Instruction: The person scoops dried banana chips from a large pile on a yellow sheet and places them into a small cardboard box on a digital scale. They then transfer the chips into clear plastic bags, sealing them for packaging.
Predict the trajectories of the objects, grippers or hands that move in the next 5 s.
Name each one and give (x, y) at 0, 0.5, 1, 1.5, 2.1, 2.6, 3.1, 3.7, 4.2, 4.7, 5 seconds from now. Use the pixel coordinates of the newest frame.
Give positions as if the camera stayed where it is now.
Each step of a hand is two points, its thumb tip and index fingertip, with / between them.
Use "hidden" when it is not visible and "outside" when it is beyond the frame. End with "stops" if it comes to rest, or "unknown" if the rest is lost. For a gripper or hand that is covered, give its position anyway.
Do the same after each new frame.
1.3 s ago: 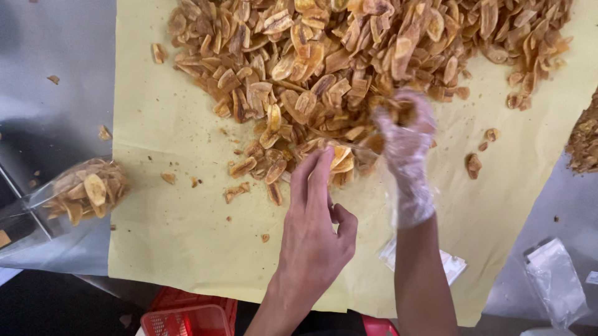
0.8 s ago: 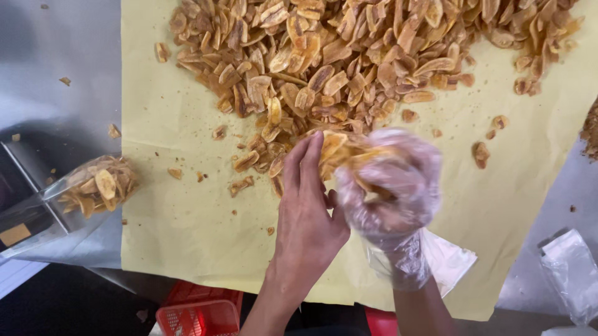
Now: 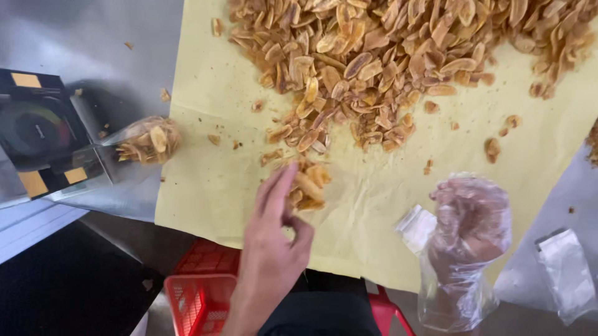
clear bag filled with banana chips: (308, 186) (196, 219) (141, 231) (119, 196) (171, 194) stops
empty clear plastic bag: hidden hidden hidden hidden (414, 224) (442, 234) (439, 236) (535, 318) (541, 334) outside outside
left hand: (295, 229)/(284, 177) (188, 246)/(182, 217) (111, 260)/(107, 225) (102, 222)/(103, 203) (224, 257)/(210, 227) (417, 235)/(431, 215) (429, 217)/(427, 213) (514, 307)/(504, 293) (514, 323)/(502, 318) outside/(561, 330) outside
right hand: (447, 199)/(459, 200) (411, 251)/(423, 251) (312, 292)/(318, 288) (337, 311)/(349, 300) (411, 243)/(442, 223) (442, 257)/(455, 252) (470, 297)/(485, 297) (527, 321)/(518, 311) outside outside outside

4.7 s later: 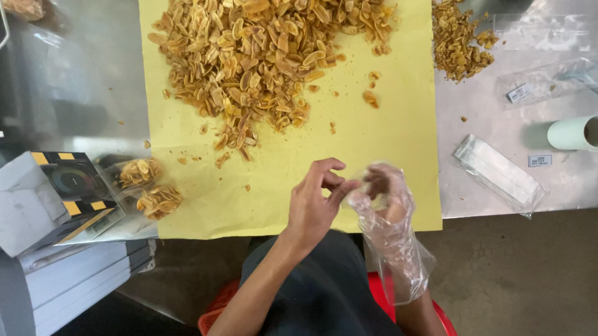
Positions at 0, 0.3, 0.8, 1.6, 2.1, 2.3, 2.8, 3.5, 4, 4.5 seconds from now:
empty clear plastic bag: (362, 194) (349, 211) (348, 183) (375, 148) (421, 139) (391, 124) (354, 175) (297, 179) (293, 152) (307, 73)
handful of banana chips: hidden hidden hidden hidden hidden hidden hidden hidden outside (353, 13)
left hand: (351, 182)/(339, 163) (343, 192)/(348, 172) (329, 168)/(334, 145) (370, 176)/(365, 173) (391, 203)/(391, 199) (390, 205)/(394, 198) (333, 164)/(329, 152) (270, 194)/(277, 173) (270, 166)/(278, 147) (296, 86)/(288, 64)
right hand: (351, 187)/(369, 170) (368, 177)/(370, 177) (370, 183)/(366, 176) (382, 158)/(379, 139) (397, 156)/(399, 135) (400, 162)/(400, 142) (339, 167)/(338, 156) outside (312, 23)/outside (342, 21)/outside

